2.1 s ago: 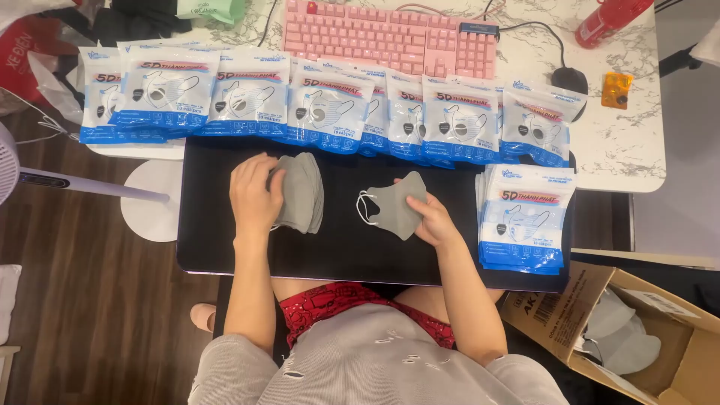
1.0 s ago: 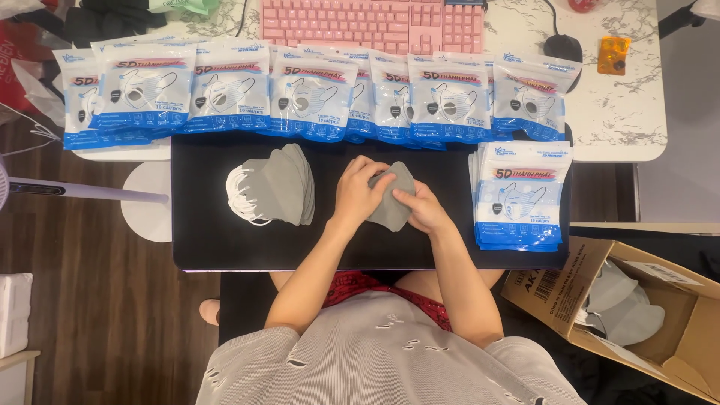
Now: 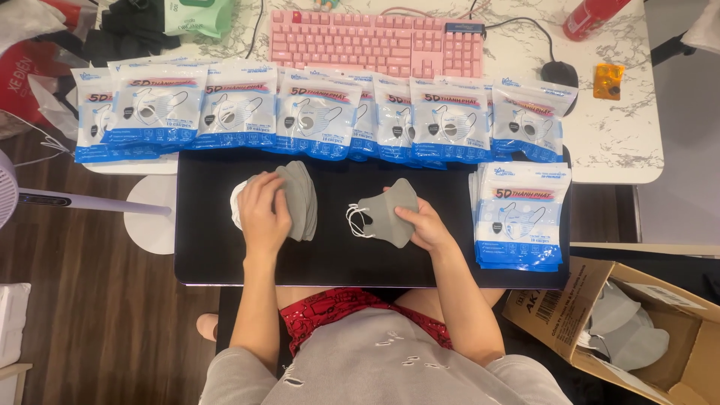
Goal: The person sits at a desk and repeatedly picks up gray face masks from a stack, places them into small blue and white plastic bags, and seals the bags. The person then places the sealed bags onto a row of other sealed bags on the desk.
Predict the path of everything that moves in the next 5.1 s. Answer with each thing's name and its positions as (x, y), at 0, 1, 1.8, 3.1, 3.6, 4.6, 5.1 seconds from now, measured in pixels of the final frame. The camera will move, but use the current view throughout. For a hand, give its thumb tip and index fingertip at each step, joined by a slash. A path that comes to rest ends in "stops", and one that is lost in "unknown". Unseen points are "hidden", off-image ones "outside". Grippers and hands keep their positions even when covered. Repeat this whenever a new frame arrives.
gray face mask: (283, 200) (315, 218) hidden hidden hidden hidden hidden
gray face mask: hidden hidden (276, 202) (276, 202) (276, 202) (390, 219) (396, 211)
left hand: (279, 189)/(284, 183) (307, 210)/(306, 202) (452, 276)/(449, 277) (435, 354)/(428, 342) (284, 193)/(268, 168) (392, 200)/(393, 193) (395, 188)/(391, 182)

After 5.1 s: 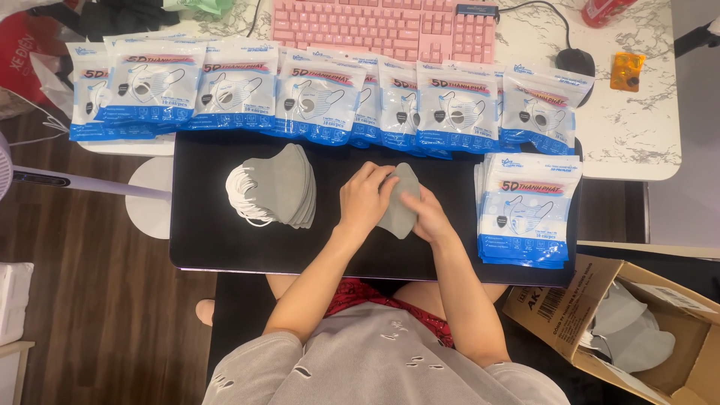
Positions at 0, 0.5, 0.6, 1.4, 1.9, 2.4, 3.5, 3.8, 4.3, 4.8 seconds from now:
gray face mask: (276, 185) (276, 185) (276, 185) (276, 185) (284, 184) (359, 208) hidden hidden hidden hidden
left hand: (396, 177)/(392, 171) (381, 189)/(379, 172) (366, 193)/(361, 174) (273, 170)/(271, 155) (273, 170)/(271, 170) (352, 194)/(345, 175) (375, 190)/(377, 181) (302, 171)/(301, 167) (279, 171)/(277, 155) (280, 168)/(274, 156)

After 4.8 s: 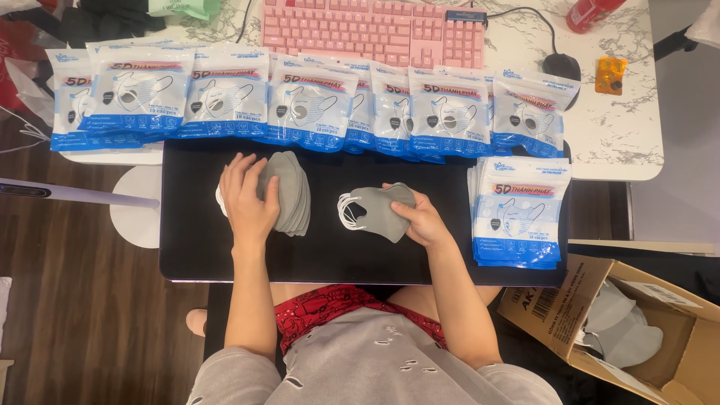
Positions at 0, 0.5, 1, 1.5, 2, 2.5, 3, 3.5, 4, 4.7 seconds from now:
bunch of gray face masks: (384, 211) (386, 204) (393, 206) (393, 205) (394, 204) (390, 205) (385, 205) (387, 204) (389, 202) (395, 202)
gray face mask: (280, 192) (299, 190) (394, 206) (394, 205) hidden hidden hidden hidden hidden hidden
gray face mask: hidden hidden (274, 192) (274, 192) (274, 192) (274, 192) (274, 192) (274, 192) (284, 190) (397, 202)
left hand: (273, 176)/(266, 163) (285, 181)/(281, 172) (388, 188)/(388, 178) (387, 187)/(385, 178) (414, 194)/(411, 164) (386, 192)/(375, 160) (276, 173)/(276, 158) (276, 172)/(278, 156) (276, 171)/(272, 174) (387, 190)/(388, 174)
right hand: (389, 204)/(384, 190) (392, 200)/(387, 181) (406, 188)/(392, 183) (391, 201)/(388, 185) (385, 199)/(383, 185) (392, 201)/(389, 185) (392, 201)/(388, 185) (394, 198)/(389, 184) (398, 198)/(393, 182) (400, 197)/(395, 185)

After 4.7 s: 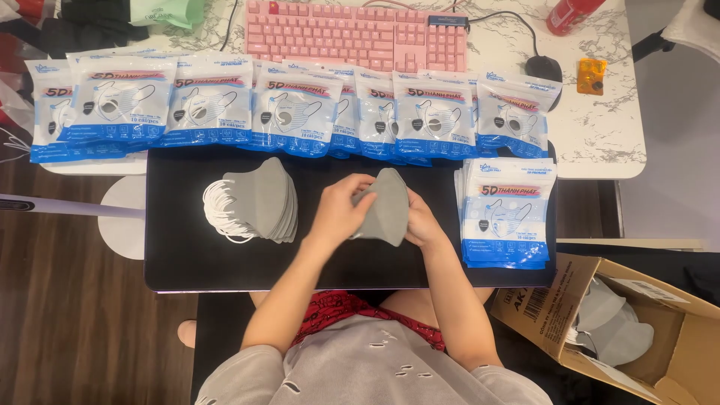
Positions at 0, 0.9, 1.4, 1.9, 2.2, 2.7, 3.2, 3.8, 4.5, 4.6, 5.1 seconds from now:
gray face mask: (255, 197) (255, 197) (255, 197) (255, 197) (255, 197) (255, 197) (255, 197) (273, 199) (385, 208) stops
left hand: (375, 194)/(375, 179) (381, 207)/(376, 198) (395, 393)/(386, 388) (380, 388)/(372, 383) (385, 362)/(380, 369) (262, 180)/(255, 164) (264, 179)/(263, 168) (264, 189)/(254, 193) (376, 192)/(377, 181) stops
right hand: (389, 202)/(384, 190) (388, 200)/(383, 186) (390, 202)/(384, 188) (389, 202)/(383, 187) (389, 202)/(383, 188) (389, 202)/(384, 186) (390, 201)/(384, 185) (389, 202)/(385, 186) (390, 201)/(383, 187) (400, 188)/(384, 182) (389, 202)/(384, 184)

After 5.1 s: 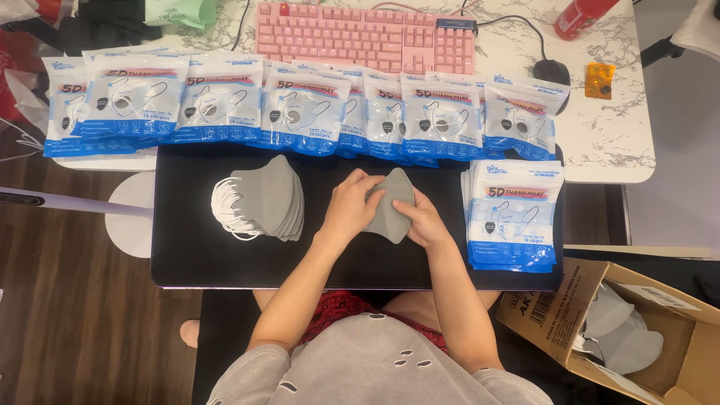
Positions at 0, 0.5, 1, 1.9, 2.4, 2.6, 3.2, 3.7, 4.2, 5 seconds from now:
gray face mask: (263, 196) (263, 196) (263, 196) (263, 196) (272, 189) (287, 181) (391, 206) (392, 204) hidden hidden
left hand: (381, 190)/(383, 179) (334, 179)/(332, 168) (271, 171)/(275, 161) (269, 170)/(270, 161) (258, 164)/(256, 157) (285, 173)/(282, 167) (385, 183)/(386, 177) (385, 182)/(384, 177) (291, 168)/(295, 161) (263, 174)/(270, 163)

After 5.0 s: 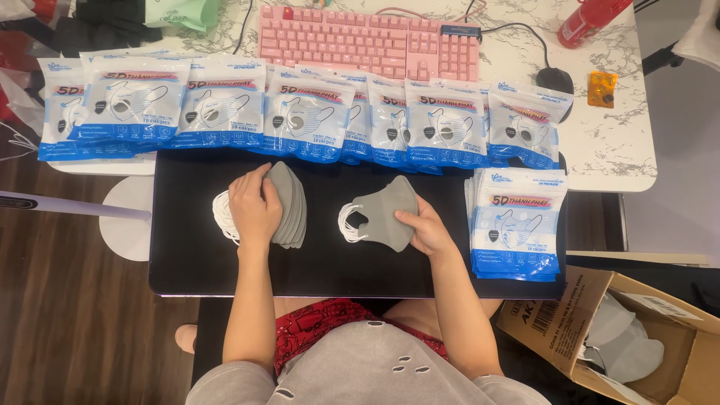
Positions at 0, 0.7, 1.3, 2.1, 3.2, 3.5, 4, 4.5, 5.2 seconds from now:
bunch of gray face masks: (386, 214) (385, 213) (394, 214) (389, 204) (385, 211) (386, 212) (385, 211) (381, 194) (403, 224)
gray face mask: (274, 202) (277, 203) (394, 217) hidden hidden hidden hidden hidden hidden
blue and white plastic bag: (519, 224) (519, 224) (519, 224) (519, 224) (519, 224) (519, 224) (519, 224) (464, 226) (362, 216)
left hand: (265, 180)/(272, 169) (267, 178)/(267, 173) (389, 199)/(391, 186) (426, 232)/(417, 224) (381, 319)/(379, 317) (457, 349)/(432, 349) (489, 223)/(479, 207) (435, 216)/(459, 202) (390, 229)/(389, 189)
right hand: (396, 213)/(393, 192) (396, 213)/(393, 192) (395, 214)/(392, 193) (392, 218)/(392, 196) (392, 212)/(391, 192) (397, 214)/(393, 190) (394, 210)/(395, 192) (394, 207)/(397, 191) (393, 225)/(396, 213)

